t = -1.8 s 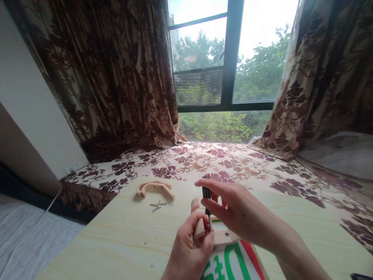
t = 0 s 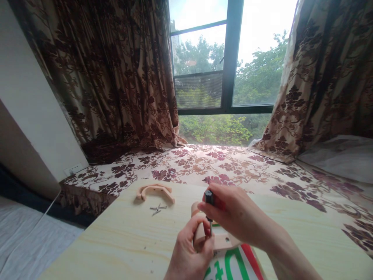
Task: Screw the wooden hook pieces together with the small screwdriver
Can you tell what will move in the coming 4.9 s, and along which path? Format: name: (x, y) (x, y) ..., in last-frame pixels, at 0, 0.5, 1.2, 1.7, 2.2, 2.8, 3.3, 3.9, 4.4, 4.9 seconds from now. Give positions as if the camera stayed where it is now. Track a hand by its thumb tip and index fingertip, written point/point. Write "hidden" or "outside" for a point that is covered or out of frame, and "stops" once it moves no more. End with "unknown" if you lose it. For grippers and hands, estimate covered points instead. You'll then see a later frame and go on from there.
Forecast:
small black-handled screwdriver: (209, 204) (211, 202) (210, 204) (212, 204) (212, 207) (216, 206) (212, 207) (212, 206) (211, 205) (215, 207)
left hand: (213, 237)/(210, 236) (214, 236)/(211, 235) (214, 236)/(212, 234) (214, 235)/(212, 235) (215, 246)/(212, 222) (213, 244)/(212, 224) (214, 244)/(212, 232) (214, 245)/(213, 229) (212, 246)/(212, 228) (214, 244)/(214, 231)
right hand: (202, 205)/(216, 211) (203, 201)/(212, 203) (206, 208)/(206, 207) (206, 207)/(209, 206) (205, 206)/(214, 212) (208, 200)/(216, 204) (202, 203)/(213, 206) (207, 204)/(210, 206) (205, 206)/(211, 206) (208, 203)/(215, 206)

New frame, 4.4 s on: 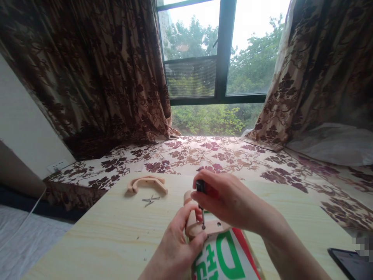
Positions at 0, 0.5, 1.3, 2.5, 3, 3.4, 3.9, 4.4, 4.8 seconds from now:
right hand: (195, 196)/(201, 196) (197, 192)/(205, 195) (203, 198)/(204, 196) (196, 193)/(202, 193) (197, 193)/(202, 192) (199, 190)/(205, 191) (200, 192)/(205, 194) (199, 187)/(201, 191) (200, 188)/(202, 192)

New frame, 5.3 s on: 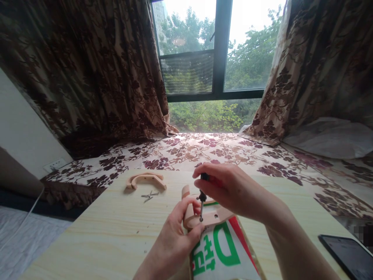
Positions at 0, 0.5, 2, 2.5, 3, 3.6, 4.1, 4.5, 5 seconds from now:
small black-handled screwdriver: (203, 190) (202, 190) (200, 185) (198, 187) (195, 188) (195, 188) (200, 187) (201, 186) (198, 188)
wooden hook assembly: (203, 218) (203, 218) (202, 216) (202, 218) (197, 218) (195, 218) (204, 219) stops
left hand: (203, 222)/(202, 210) (203, 222)/(202, 211) (202, 225)/(198, 207) (203, 222)/(197, 201) (202, 221)/(196, 202) (204, 221)/(201, 208) (204, 220)/(200, 217) stops

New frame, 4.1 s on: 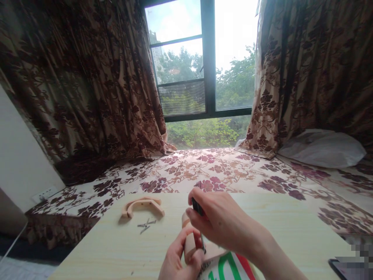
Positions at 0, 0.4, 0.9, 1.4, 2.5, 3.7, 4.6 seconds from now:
left hand: (206, 252)/(201, 247) (205, 247)/(202, 244) (204, 248)/(202, 245) (204, 242)/(202, 246) (204, 246)/(201, 246) (206, 245)/(202, 248) (207, 242)/(203, 246)
right hand: (194, 210)/(195, 211) (195, 206)/(201, 213) (191, 209)/(191, 215) (192, 207)/(194, 215) (193, 209)/(199, 215) (189, 218)/(195, 222) (194, 212)/(201, 217)

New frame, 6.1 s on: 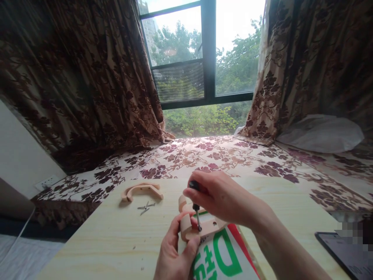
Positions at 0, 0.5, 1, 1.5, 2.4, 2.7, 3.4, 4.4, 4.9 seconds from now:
wooden hook assembly: (201, 226) (201, 227) (202, 227) (202, 226) (202, 226) (202, 226) (202, 227) (194, 230) (199, 228)
right hand: (187, 193)/(198, 197) (186, 197)/(201, 199) (188, 195)/(201, 196) (186, 188)/(199, 196) (188, 186)/(199, 196) (185, 189)/(196, 199) (188, 192)/(195, 202) (185, 206)/(194, 216) (186, 201)/(192, 209)

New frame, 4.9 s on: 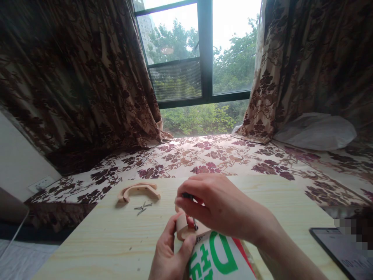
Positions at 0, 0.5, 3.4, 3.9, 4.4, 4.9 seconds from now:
right hand: (181, 201)/(187, 208) (182, 205)/(188, 212) (180, 197)/(183, 203) (184, 194)/(186, 202) (182, 194)/(191, 202) (180, 191)/(186, 197)

